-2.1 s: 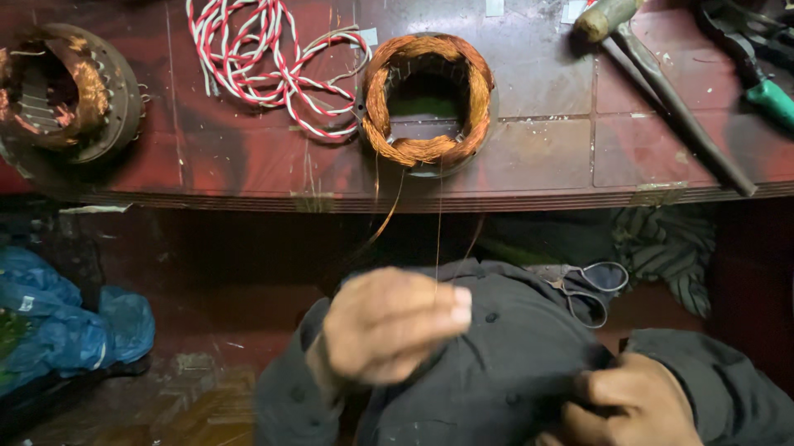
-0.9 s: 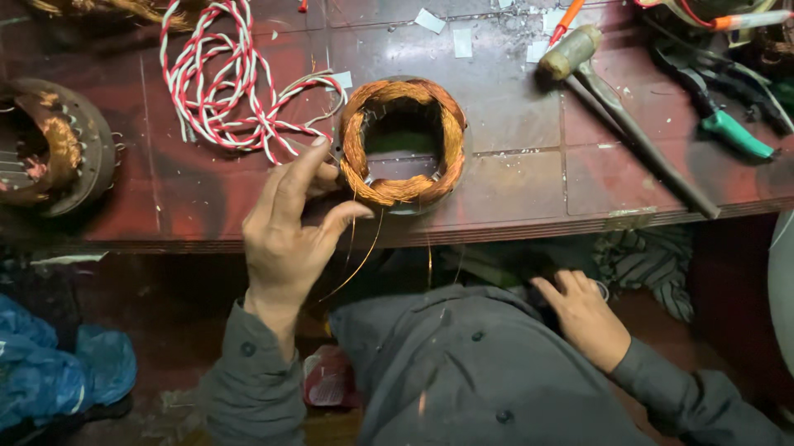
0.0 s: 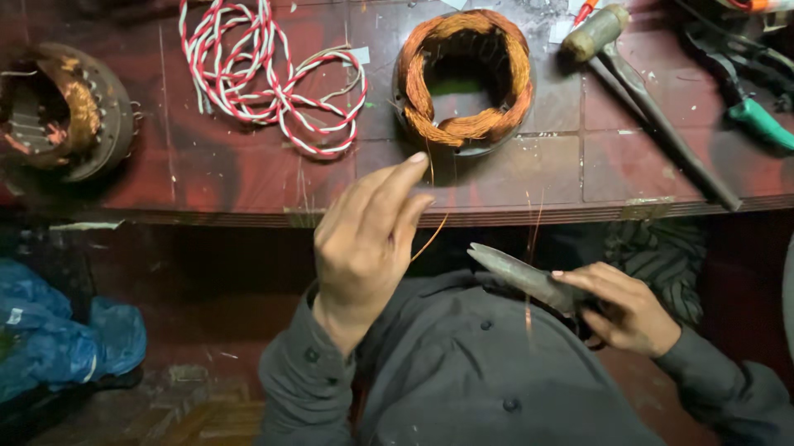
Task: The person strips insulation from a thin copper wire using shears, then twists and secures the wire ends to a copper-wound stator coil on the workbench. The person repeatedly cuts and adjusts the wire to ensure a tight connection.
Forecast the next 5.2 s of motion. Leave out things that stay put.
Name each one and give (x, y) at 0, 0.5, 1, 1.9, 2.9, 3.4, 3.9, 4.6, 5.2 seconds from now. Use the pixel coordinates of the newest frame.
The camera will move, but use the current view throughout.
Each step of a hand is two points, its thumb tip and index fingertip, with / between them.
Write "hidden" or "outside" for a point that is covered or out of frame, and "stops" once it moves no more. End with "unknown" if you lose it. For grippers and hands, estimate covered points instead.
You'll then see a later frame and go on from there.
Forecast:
large metal shears: (552, 291) (605, 329) (725, 305) (736, 276) (755, 286) (713, 287) (707, 302) (708, 314) (588, 296)
thin copper lead wire: (537, 223) (537, 223) (537, 223) (537, 223) (537, 223) (537, 223) (537, 223) (537, 223) (481, 214)
left hand: (426, 191)/(416, 158) (407, 206)/(418, 186) (491, 295)/(518, 248) (489, 234)/(517, 199) (430, 293)/(436, 293) (492, 249)/(456, 199) (517, 287)/(534, 233) (437, 419)/(439, 360) (454, 286)/(471, 268)
right hand: (589, 315)/(561, 275) (614, 349)/(612, 290) (699, 352)/(690, 284) (722, 300)/(693, 314) (747, 337)/(745, 300) (743, 292)/(717, 290) (777, 345)/(762, 318) (679, 308)/(694, 296) (552, 290)/(552, 266)

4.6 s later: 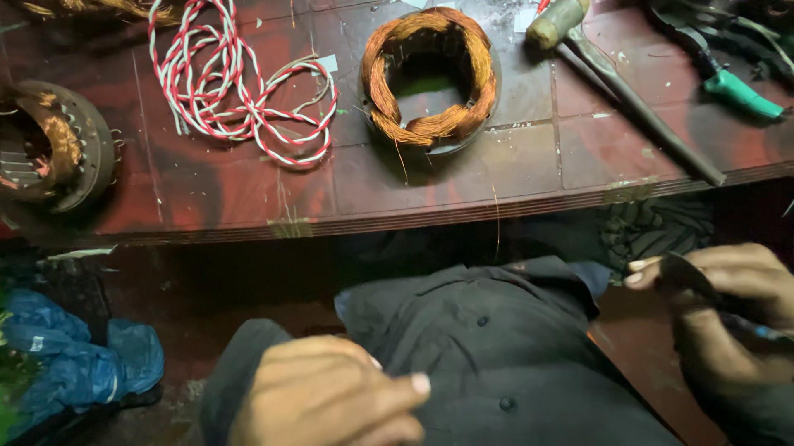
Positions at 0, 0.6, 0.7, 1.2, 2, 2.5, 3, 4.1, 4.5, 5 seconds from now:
large metal shears: (707, 297) (577, 290) (556, 286) (534, 230) (536, 246) (528, 301) (532, 259) (511, 235) (496, 228) (498, 221)
thin copper lead wire: (496, 211) (464, 206) (453, 213) (443, 223) (442, 223) (446, 222) (445, 215) (429, 201) (427, 202) (436, 224)
left hand: (424, 420)/(421, 360) (443, 280)/(460, 261) (435, 287)/(457, 277) (433, 302)/(454, 313) (438, 314)/(457, 326) (437, 315)/(458, 319) (443, 313)/(461, 309) (425, 244)/(413, 226) (391, 275)/(388, 261) (425, 313)/(430, 305)
right hand: (683, 290)/(698, 276) (548, 278)/(546, 253) (532, 280)/(527, 254) (510, 238)/(503, 217) (520, 255)/(513, 232) (519, 284)/(506, 262) (511, 255)/(500, 234) (496, 230)/(492, 210) (494, 229)/(488, 204) (491, 241)/(484, 214)

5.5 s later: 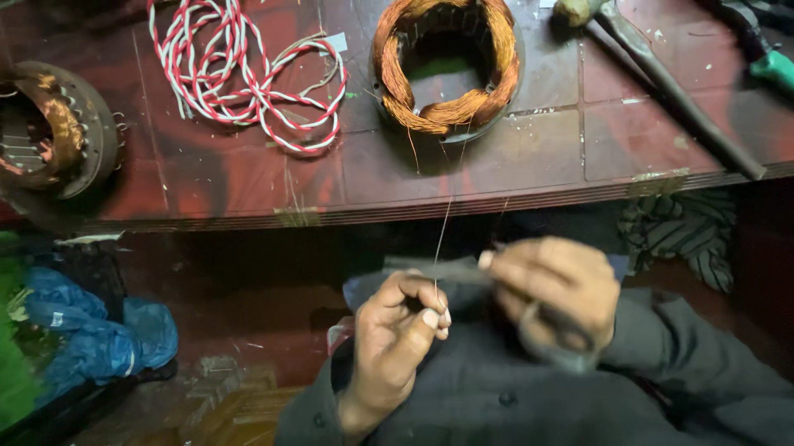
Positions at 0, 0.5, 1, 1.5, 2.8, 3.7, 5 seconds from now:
large metal shears: (502, 282) (521, 305) (528, 254) (620, 284) (497, 262) (530, 241) (512, 243)
thin copper lead wire: (447, 217) (455, 214) (452, 217) (443, 196) (437, 203) (454, 220) (429, 200)
left hand: (433, 316)/(439, 306) (437, 327)/(444, 318) (444, 325)/(447, 317) (434, 249)/(425, 223) (385, 286)/(417, 253) (437, 308)/(448, 316) (447, 269)/(440, 251)
right hand: (507, 272)/(494, 246) (511, 279)/(495, 258) (522, 266)/(511, 242) (587, 289)/(591, 251) (509, 258)/(499, 225) (523, 254)/(512, 229) (506, 239)/(502, 217)

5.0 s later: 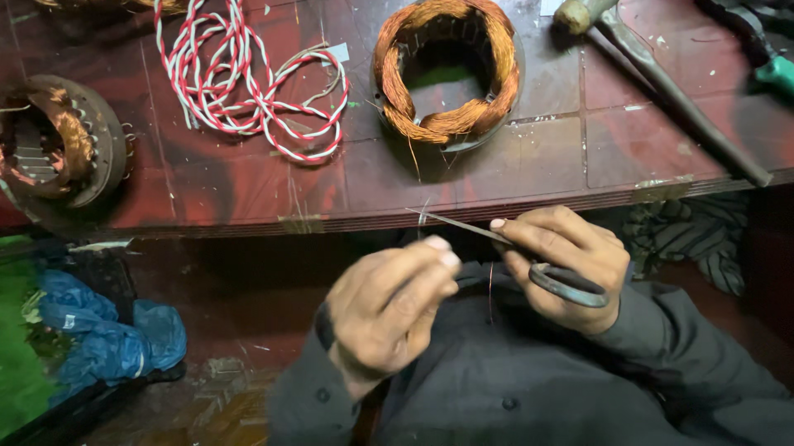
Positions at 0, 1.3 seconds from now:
large metal shears: (515, 248) (536, 249)
thin copper lead wire: (431, 204) (448, 223)
left hand: (448, 274)/(440, 256) (431, 324)/(445, 329)

